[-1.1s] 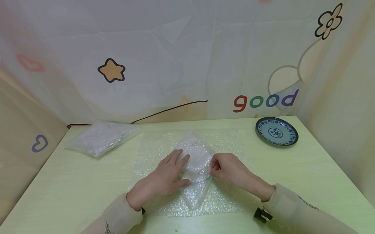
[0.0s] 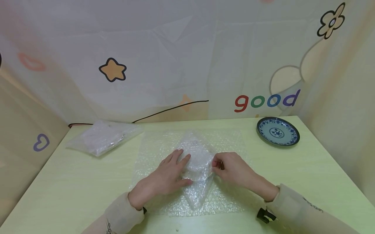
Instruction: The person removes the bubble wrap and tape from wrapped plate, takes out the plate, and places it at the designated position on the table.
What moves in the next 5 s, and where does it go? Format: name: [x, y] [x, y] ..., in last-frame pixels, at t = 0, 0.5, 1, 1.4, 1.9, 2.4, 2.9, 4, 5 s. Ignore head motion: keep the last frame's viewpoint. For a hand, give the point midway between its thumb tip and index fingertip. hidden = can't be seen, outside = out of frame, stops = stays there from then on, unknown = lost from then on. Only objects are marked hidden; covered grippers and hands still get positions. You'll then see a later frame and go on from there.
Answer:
right hand: [214, 165] [215, 167] [215, 165] [213, 165] [212, 161] [213, 158] [214, 156] [214, 157] [210, 162]

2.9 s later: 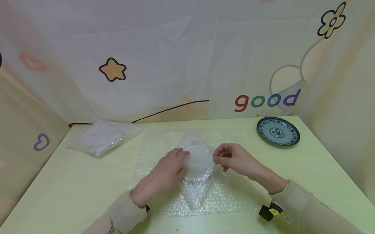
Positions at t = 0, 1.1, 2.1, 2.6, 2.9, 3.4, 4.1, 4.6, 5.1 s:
clear bubble wrap sheet: [196, 168] [196, 168] [194, 167] [193, 167] [193, 167] [192, 166] [189, 166] stops
left hand: [190, 157] [187, 150] [184, 146] [182, 145] [179, 143] [174, 140] [167, 140] [163, 140] [165, 138]
right hand: [214, 156] [214, 156] [210, 162] [209, 165] stops

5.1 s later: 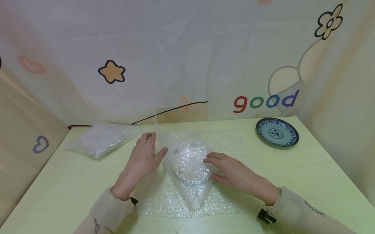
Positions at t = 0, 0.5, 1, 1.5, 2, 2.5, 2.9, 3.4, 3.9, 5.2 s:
clear bubble wrap sheet: [187, 167] [188, 168] [191, 169] [191, 169] [190, 169] [189, 169] [188, 170] [186, 175] [184, 181] [179, 183]
left hand: [164, 139] [178, 141] [188, 146] [187, 148] [183, 150] [180, 153] [180, 157] [180, 159] [173, 165] [164, 173]

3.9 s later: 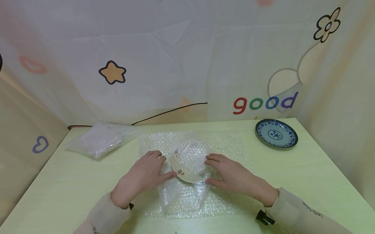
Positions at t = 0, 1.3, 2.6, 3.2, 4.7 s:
clear bubble wrap sheet: [184, 182] [179, 184] stops
left hand: [173, 165] [164, 173] [158, 180] [162, 173] [170, 170]

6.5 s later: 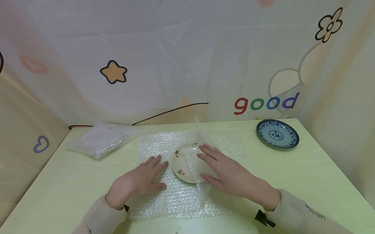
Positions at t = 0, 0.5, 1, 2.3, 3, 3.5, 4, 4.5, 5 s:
clear bubble wrap sheet: [182, 187] [184, 186] [187, 186] [192, 187] [193, 187] stops
right hand: [201, 162] [207, 155] [210, 148] [218, 150] [221, 154] [225, 157] [228, 159] [231, 163] [233, 166]

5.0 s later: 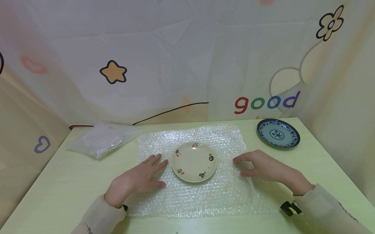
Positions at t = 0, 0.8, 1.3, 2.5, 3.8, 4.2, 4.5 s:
right hand: [234, 166] [238, 170] [235, 172] [234, 177] [214, 153] [211, 150] [209, 149]

